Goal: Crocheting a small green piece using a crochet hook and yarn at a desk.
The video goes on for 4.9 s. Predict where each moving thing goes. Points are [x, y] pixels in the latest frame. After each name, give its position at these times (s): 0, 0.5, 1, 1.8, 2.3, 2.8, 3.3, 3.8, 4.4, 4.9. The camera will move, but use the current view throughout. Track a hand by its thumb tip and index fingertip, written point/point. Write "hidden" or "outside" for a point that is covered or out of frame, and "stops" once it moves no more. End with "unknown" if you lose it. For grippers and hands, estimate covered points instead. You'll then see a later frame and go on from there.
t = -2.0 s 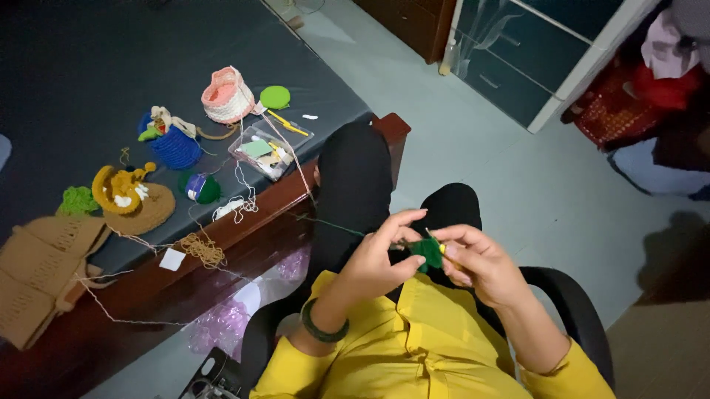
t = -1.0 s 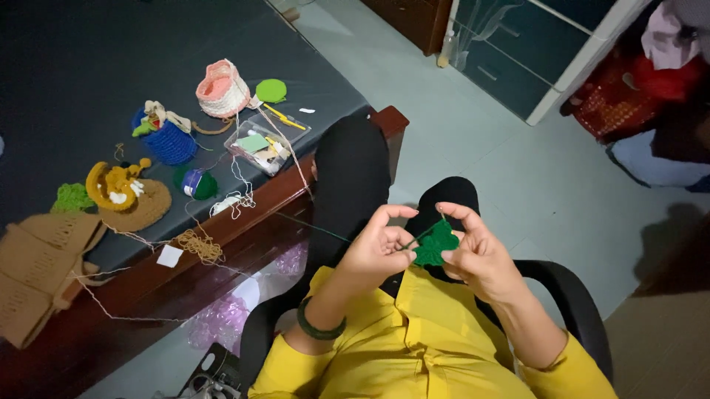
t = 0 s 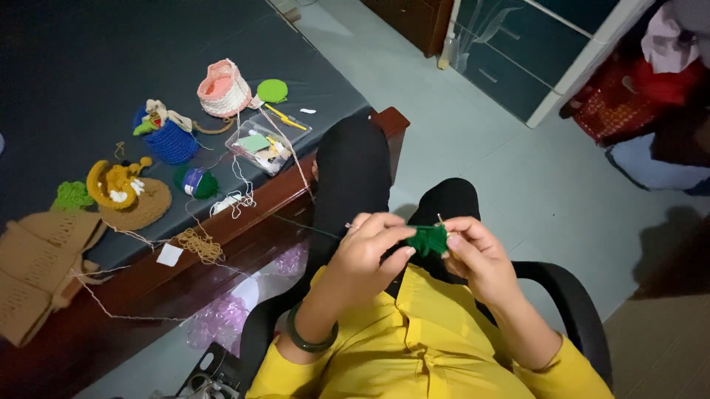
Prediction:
small dark green crochet piece: [428, 241] [424, 255] [394, 256] [402, 265] [396, 261] stops
yellow-handled crochet hook: [447, 236] [435, 246] [426, 250] hidden hidden hidden hidden hidden [430, 246] [438, 255]
left hand: [409, 249]/[413, 233] [426, 254]/[422, 219] [409, 252]/[414, 219] [405, 251]/[420, 231] [400, 253]/[416, 229] [400, 254]/[413, 239] [404, 255]/[415, 234] [408, 251]/[411, 229] [408, 249]/[413, 238] [410, 248]/[414, 223]
right hand: [452, 238]/[441, 228] [440, 252]/[431, 235] [456, 257]/[427, 246] [459, 265]/[423, 248] [450, 265]/[420, 249] [457, 267]/[423, 249] [450, 268]/[420, 247] [450, 268]/[422, 246] [446, 266]/[422, 244] [443, 264]/[426, 250]

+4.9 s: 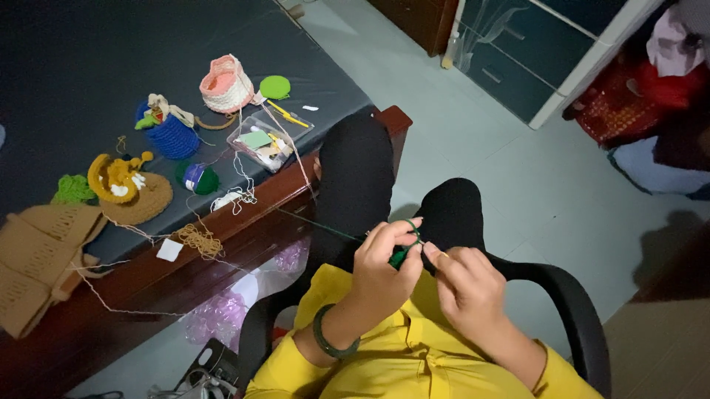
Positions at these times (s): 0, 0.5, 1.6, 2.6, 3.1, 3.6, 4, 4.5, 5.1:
small dark green crochet piece: [398, 257] [399, 254] [427, 249] [394, 254] [394, 254] [396, 258] [392, 253] [392, 255] [397, 281]
yellow-handled crochet hook: [440, 254] [442, 250] [437, 250] [436, 256] [433, 251] [432, 259] [438, 262] [433, 259] [431, 271]
left hand: [412, 246]/[417, 221] [413, 246]/[415, 219] [417, 236]/[431, 225] [411, 249]/[413, 245] [404, 247]/[411, 214] [404, 254]/[415, 240] [415, 254]/[420, 218] [409, 262]/[427, 228] [403, 272]/[436, 251]
right hand: [445, 264]/[428, 249] [450, 260]/[430, 248] [439, 255]/[434, 244] [439, 259]/[426, 241] [449, 258]/[426, 241] [444, 267]/[421, 249] [443, 265]/[428, 256] [455, 264]/[435, 252] [456, 272]/[434, 266]

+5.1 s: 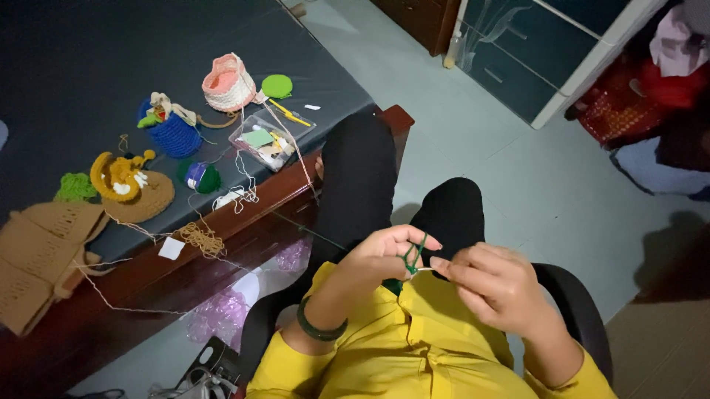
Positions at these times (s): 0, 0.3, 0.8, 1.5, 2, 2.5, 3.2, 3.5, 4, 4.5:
small dark green crochet piece: [399, 279] [399, 277] [400, 255] [396, 256] [400, 261] [404, 263] [408, 256] [410, 252] [407, 255] [399, 252]
yellow-handled crochet hook: [434, 269] [434, 266] [446, 264] [434, 257] hidden hidden hidden hidden hidden [440, 253]
left hand: [405, 270]/[438, 249] [410, 266]/[437, 247] [414, 264]/[427, 230] [415, 254]/[420, 234] [407, 255]/[422, 232] [407, 260]/[427, 234] [436, 238]/[433, 243] [423, 240]/[420, 245] [417, 246]/[418, 242] [420, 248]/[414, 208]
right hand: [459, 271]/[436, 265] [459, 270]/[436, 263] [456, 263]/[435, 245] [465, 262]/[431, 252] [466, 267]/[431, 252] [459, 269]/[427, 252] [446, 265]/[429, 245] [445, 261]/[430, 240] [450, 262]/[433, 243] [452, 262]/[434, 244]

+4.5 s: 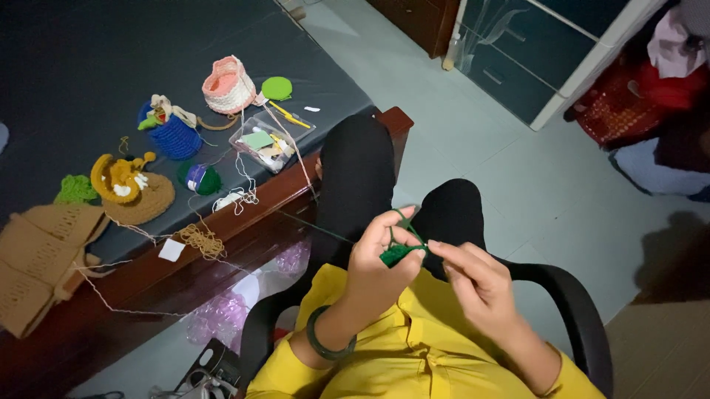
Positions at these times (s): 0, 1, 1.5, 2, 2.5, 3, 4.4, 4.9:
yellow-handled crochet hook: [438, 254] hidden hidden [451, 255] [455, 258] [447, 252] hidden hidden
left hand: [419, 249]/[413, 210] [409, 261]/[417, 247] [413, 260]/[420, 239] [418, 253]/[408, 232] [416, 245]/[405, 222] [418, 249]/[406, 231] [418, 258]/[413, 239] [423, 256]/[413, 243]
right hand: [451, 263]/[433, 246] [468, 270]/[432, 254] [458, 273]/[430, 253] [459, 268]/[432, 249] [467, 263]/[432, 246] [460, 266]/[437, 243] [458, 272]/[432, 250] [446, 271]/[433, 253]

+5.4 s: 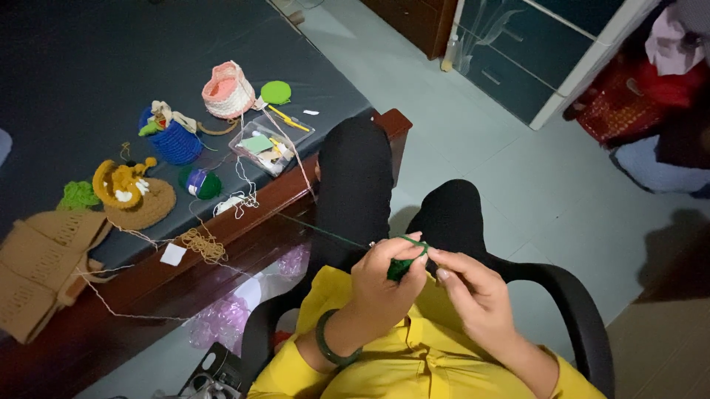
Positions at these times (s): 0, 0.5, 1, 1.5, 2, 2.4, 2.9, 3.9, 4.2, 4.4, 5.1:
yellow-handled crochet hook: [437, 266] [438, 263] [439, 260] [440, 257] [435, 254] [442, 265] [441, 263] [432, 288] [443, 269] [443, 263] [432, 262]
left hand: [419, 259]/[416, 246] [420, 259]/[413, 235] [418, 255]/[418, 239] [426, 251]/[421, 218] [407, 256]/[400, 208] [414, 256]/[407, 207] [416, 263]/[413, 206] [406, 292]/[444, 255] [417, 280]/[428, 231] [415, 271]/[421, 227] [406, 263]/[421, 225]
right hand: [444, 273]/[431, 256] [447, 272]/[432, 255] [445, 271]/[433, 256] [447, 263]/[441, 250] [453, 261]/[431, 248] [447, 268]/[429, 255] [445, 270]/[438, 253] [454, 285]/[431, 282] [450, 272]/[434, 259] [451, 266]/[432, 255] [466, 272]/[433, 259]

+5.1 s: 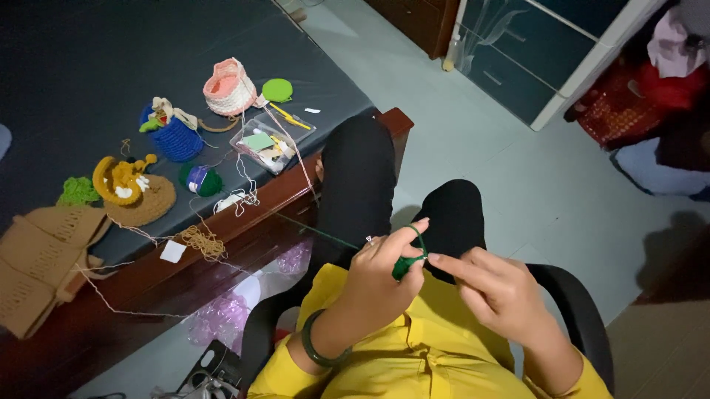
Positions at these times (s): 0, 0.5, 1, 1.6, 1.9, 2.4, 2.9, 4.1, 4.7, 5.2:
small dark green crochet piece: [405, 266] [412, 266] [412, 261] [405, 256] [392, 253] [399, 244] [399, 241] [413, 266] [405, 266] [407, 266]
left hand: [409, 261]/[425, 223] [410, 263]/[432, 229] [421, 256]/[428, 230] [428, 250]/[407, 206] [412, 252]/[396, 200] [418, 253]/[407, 200] [407, 259]/[411, 208] [418, 261]/[423, 219] [412, 262]/[425, 222] [410, 263]/[425, 222]
right hand: [469, 271]/[437, 258] [464, 273]/[432, 258] [447, 268]/[434, 249] [447, 262]/[438, 248] [460, 260]/[431, 246] [449, 266]/[434, 249] [459, 270]/[438, 258] [458, 267]/[436, 253] [470, 272]/[436, 260] [467, 273]/[433, 258]

